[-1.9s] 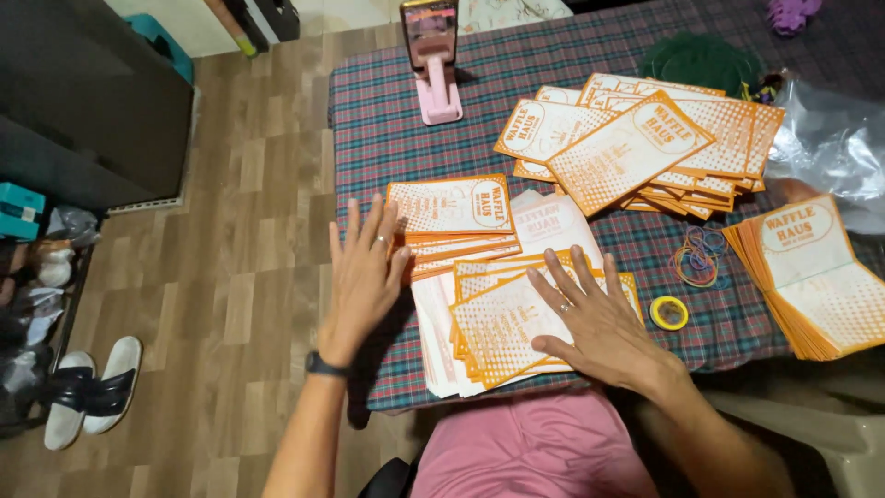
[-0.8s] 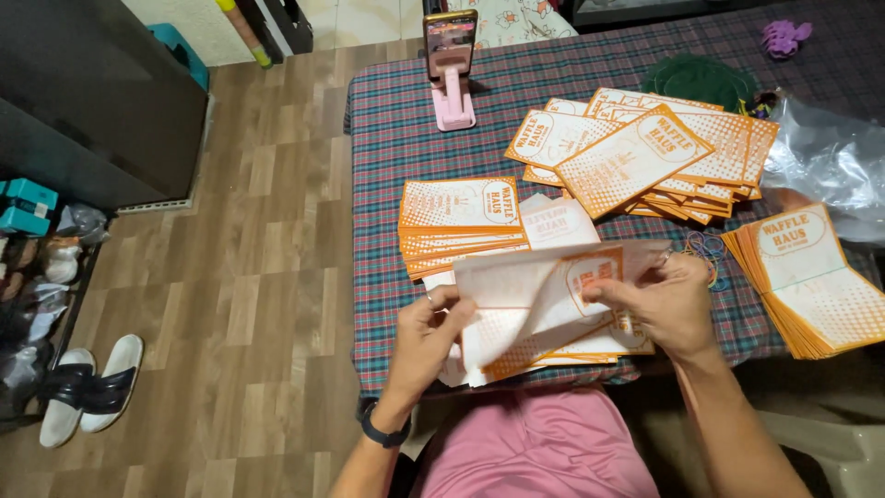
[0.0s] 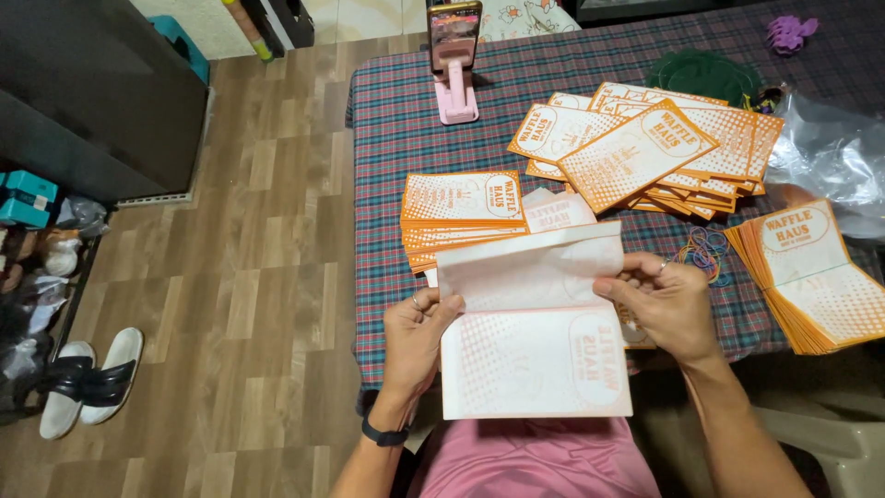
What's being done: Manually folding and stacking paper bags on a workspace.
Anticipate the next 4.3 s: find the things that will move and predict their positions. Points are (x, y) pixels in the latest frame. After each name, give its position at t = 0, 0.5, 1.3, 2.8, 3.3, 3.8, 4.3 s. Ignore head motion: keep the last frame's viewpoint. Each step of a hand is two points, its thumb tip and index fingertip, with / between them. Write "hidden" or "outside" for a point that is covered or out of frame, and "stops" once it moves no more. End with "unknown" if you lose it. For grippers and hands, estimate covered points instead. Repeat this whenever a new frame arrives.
orange and white paper bag: (532, 311) (380, 298) (519, 321) (546, 300) (542, 313) hidden hidden
orange and white paper bag: (536, 332) (549, 292) hidden hidden hidden hidden hidden
orange and white paper bag: (463, 198) (463, 198) (463, 198) (469, 194) (535, 269) (551, 318) (532, 317)
left hand: (455, 298)/(459, 294) (322, 305)/(327, 300) (448, 320)/(451, 313) (427, 213)/(430, 213) (463, 274)/(441, 227) (477, 316)/(480, 304) (467, 312)/(469, 297)
right hand: (598, 289)/(604, 268) (631, 281)/(626, 260) (591, 303)/(593, 287) (607, 289)/(589, 285) (623, 280)/(618, 265) (627, 316)/(615, 270) (605, 309)/(614, 277)

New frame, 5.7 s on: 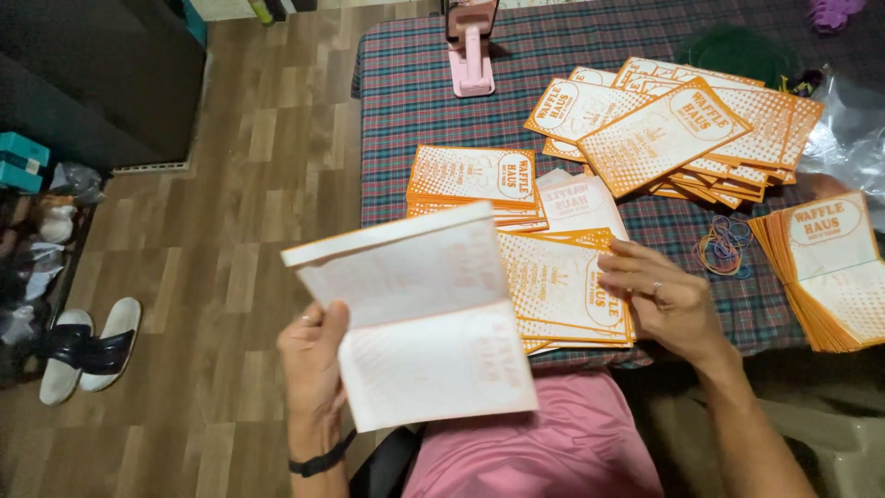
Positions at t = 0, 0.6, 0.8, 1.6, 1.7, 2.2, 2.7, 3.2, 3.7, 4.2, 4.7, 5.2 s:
orange and white paper bag: (418, 318) (483, 311) (362, 285) (572, 285) (558, 291) (561, 296) hidden hidden hidden hidden hidden hidden
orange and white paper bag: hidden (565, 304) (571, 280) hidden hidden hidden hidden hidden hidden hidden hidden hidden
orange and white paper bag: (473, 173) (473, 173) (473, 173) (473, 173) (473, 173) (512, 204) (575, 296) (545, 296) (519, 305) (346, 281) (516, 322) (361, 293)
orange and white paper bag: hidden hidden hidden hidden hidden hidden hidden (548, 303) (548, 303) (562, 289) hidden hidden
orange and white paper bag: hidden hidden hidden hidden hidden hidden hidden hidden hidden hidden (524, 327) (590, 286)
left hand: (339, 310)/(349, 303) (401, 301)/(410, 302) (290, 303)/(300, 297) (431, 198)/(426, 161) (430, 200)/(430, 177) (436, 205)/(454, 199) (459, 292)/(492, 260) (468, 285)/(473, 280) (439, 287)/(441, 287) (271, 295)/(275, 295) (442, 304)/(444, 297) (289, 298)/(285, 281)
right hand: (631, 293)/(606, 280) (640, 274)/(642, 248) (641, 288)/(633, 267) (641, 288)/(627, 282) (623, 292)/(608, 289) (630, 243)/(649, 194) (645, 290)/(643, 260) (623, 281)/(628, 261) (618, 274)/(616, 253) (624, 287)/(617, 280) (587, 297)/(601, 279) (653, 299)/(649, 266)

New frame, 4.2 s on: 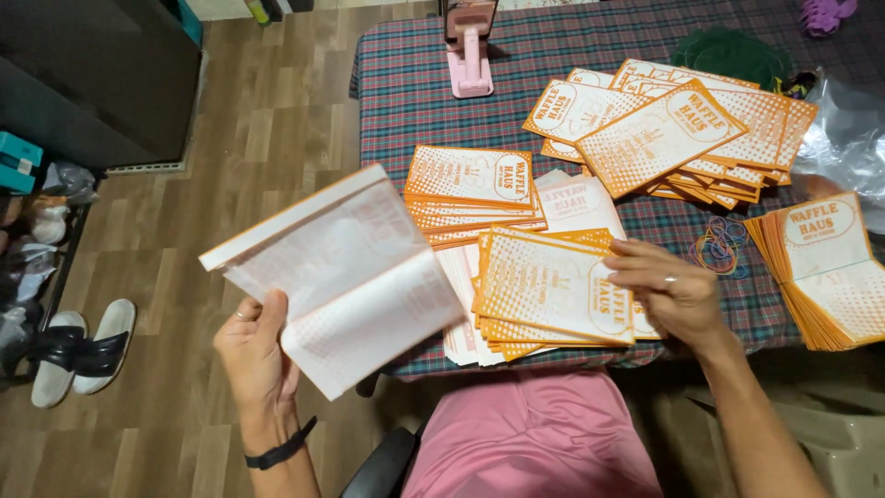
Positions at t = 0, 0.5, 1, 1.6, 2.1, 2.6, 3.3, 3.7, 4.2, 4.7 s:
orange and white paper bag: (343, 281) (514, 321) (359, 293) (549, 291) (545, 284) (544, 281) hidden hidden hidden hidden
orange and white paper bag: hidden (522, 325) (587, 285) hidden hidden hidden hidden hidden hidden hidden
orange and white paper bag: (470, 174) (470, 174) (470, 174) (470, 174) (470, 174) (484, 174) (553, 288) (567, 323) (546, 300) (540, 308)
left hand: (268, 295)/(272, 295) (440, 303)/(441, 296) (286, 298)/(282, 280) (472, 273)/(477, 265) (430, 204)/(447, 183) (406, 179)/(426, 171) (440, 291)/(491, 274) (466, 302)/(481, 281) (464, 292)/(469, 280) (455, 294)/(458, 289)
right hand: (621, 285)/(613, 279) (584, 295)/(597, 278) (649, 297)/(645, 264) (622, 295)/(623, 273) (623, 277)/(587, 274) (623, 243)/(608, 232) (643, 279)/(647, 265) (664, 279)/(654, 253) (624, 274)/(635, 253) (620, 277)/(619, 263)

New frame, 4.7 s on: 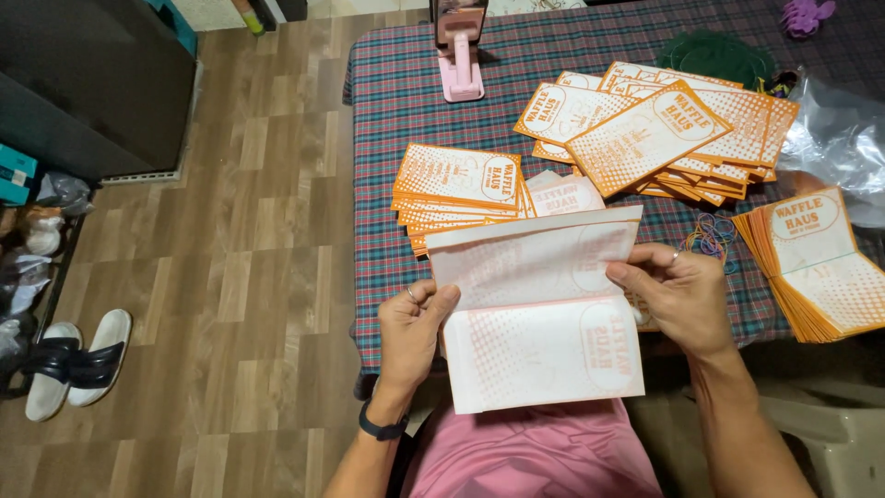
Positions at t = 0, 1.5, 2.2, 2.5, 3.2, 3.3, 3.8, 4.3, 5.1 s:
orange and white paper bag: (536, 307) (516, 321) (372, 290) (412, 283) (549, 288) (548, 295) (548, 295) (548, 295) hidden
orange and white paper bag: hidden (524, 326) (576, 288) (563, 284) hidden hidden hidden hidden hidden
orange and white paper bag: (459, 176) (459, 176) (459, 176) (459, 176) (459, 176) (459, 176) (481, 172) (542, 273) (536, 302)
left hand: (452, 295)/(455, 289) (439, 299)/(445, 296) (304, 304)/(307, 299) (334, 285)/(341, 278) (445, 214)/(470, 202) (427, 195)/(431, 156) (404, 176)/(427, 164) (459, 294)/(463, 235) (461, 283)/(466, 276)
right hand: (615, 276)/(614, 261) (586, 296)/(599, 268) (651, 271)/(654, 248) (616, 284)/(599, 273) (589, 276)/(578, 264) (569, 295)/(562, 280) (587, 260)/(596, 223) (635, 284)/(622, 262) (622, 280)/(628, 257)

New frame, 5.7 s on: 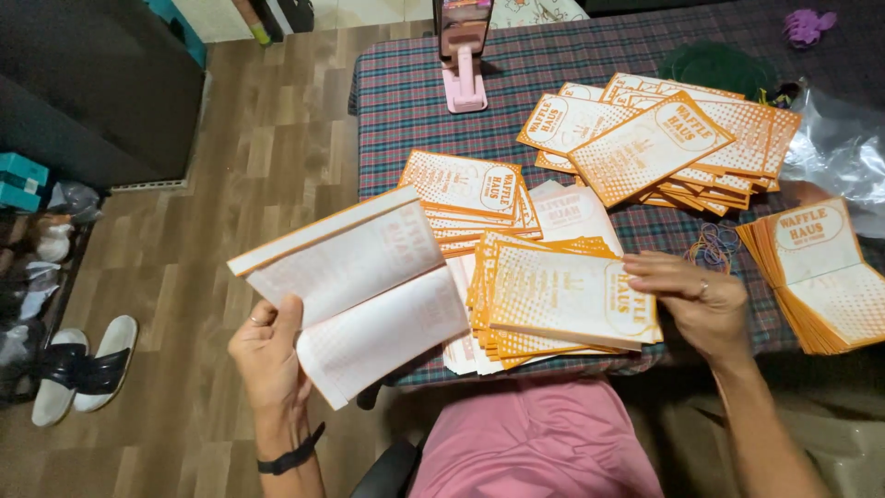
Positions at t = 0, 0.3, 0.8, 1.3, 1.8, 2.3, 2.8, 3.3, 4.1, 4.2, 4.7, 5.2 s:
orange and white paper bag: (357, 295) (469, 328) (519, 330) (377, 297) (572, 295) (554, 303) (554, 306) hidden hidden hidden hidden hidden
orange and white paper bag: (574, 295) (592, 302) hidden hidden hidden hidden hidden hidden hidden hidden hidden hidden
orange and white paper bag: hidden hidden (535, 330) (556, 293) hidden hidden hidden hidden hidden hidden hidden hidden
orange and white paper bag: (459, 184) (459, 184) (459, 184) (459, 184) (459, 184) (458, 175) (541, 248) (566, 294) (549, 312) (549, 312) (354, 289) (514, 334)
orange and white paper bag: hidden hidden hidden hidden hidden hidden hidden hidden (555, 319) (558, 319) (570, 288) hidden
left hand: (291, 301)/(295, 300) (394, 309)/(400, 302) (444, 310)/(449, 305) (309, 305)/(315, 300) (426, 228)/(429, 219) (415, 197)/(416, 193) (459, 241)/(469, 235) (480, 310)/(488, 285) (472, 304)/(474, 301) (469, 305)/(471, 303) (284, 314)/(286, 312) (437, 319)/(440, 315)
right hand: (646, 296)/(634, 285) (613, 298)/(604, 271) (619, 302)/(623, 265) (623, 308)/(604, 296) (668, 281)/(664, 262) (614, 286)/(595, 286) (611, 258)/(616, 228) (638, 291)/(661, 278) (632, 297)/(638, 269) (633, 298)/(640, 262) (644, 292)/(633, 280) (591, 323)/(601, 287)

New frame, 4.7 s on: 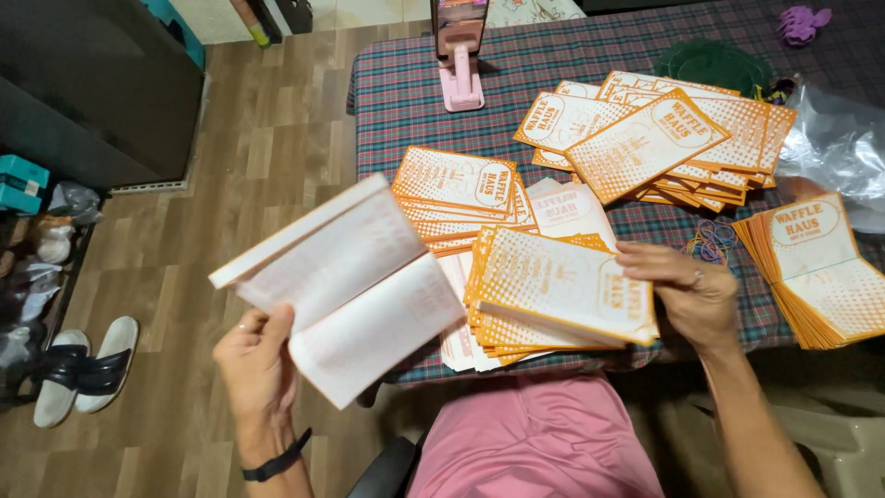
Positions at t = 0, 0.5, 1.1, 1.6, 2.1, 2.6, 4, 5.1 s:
orange and white paper bag: (353, 288) (512, 331) (417, 309) (470, 302) (575, 293) (564, 296) hidden hidden
orange and white paper bag: hidden (520, 336) (581, 295) (592, 300) hidden hidden hidden hidden
orange and white paper bag: (455, 180) (455, 180) (455, 180) (455, 180) (455, 180) (456, 191) (549, 301) (542, 304)
orange and white paper bag: hidden hidden hidden hidden hidden hidden (554, 307) (810, 300)
left hand: (283, 314)/(285, 311) (436, 317)/(438, 312) (362, 308)/(364, 306) (397, 308)/(398, 302) (411, 201)/(413, 172) (400, 189)/(408, 185) (468, 297)/(474, 292) (472, 281)/(491, 260)
right hand: (641, 288)/(629, 276) (588, 319)/(597, 282) (680, 257)/(678, 239) (623, 299)/(606, 268) (652, 296)/(623, 285) (632, 266)/(614, 259) (624, 290)/(639, 272) outside/(862, 213)

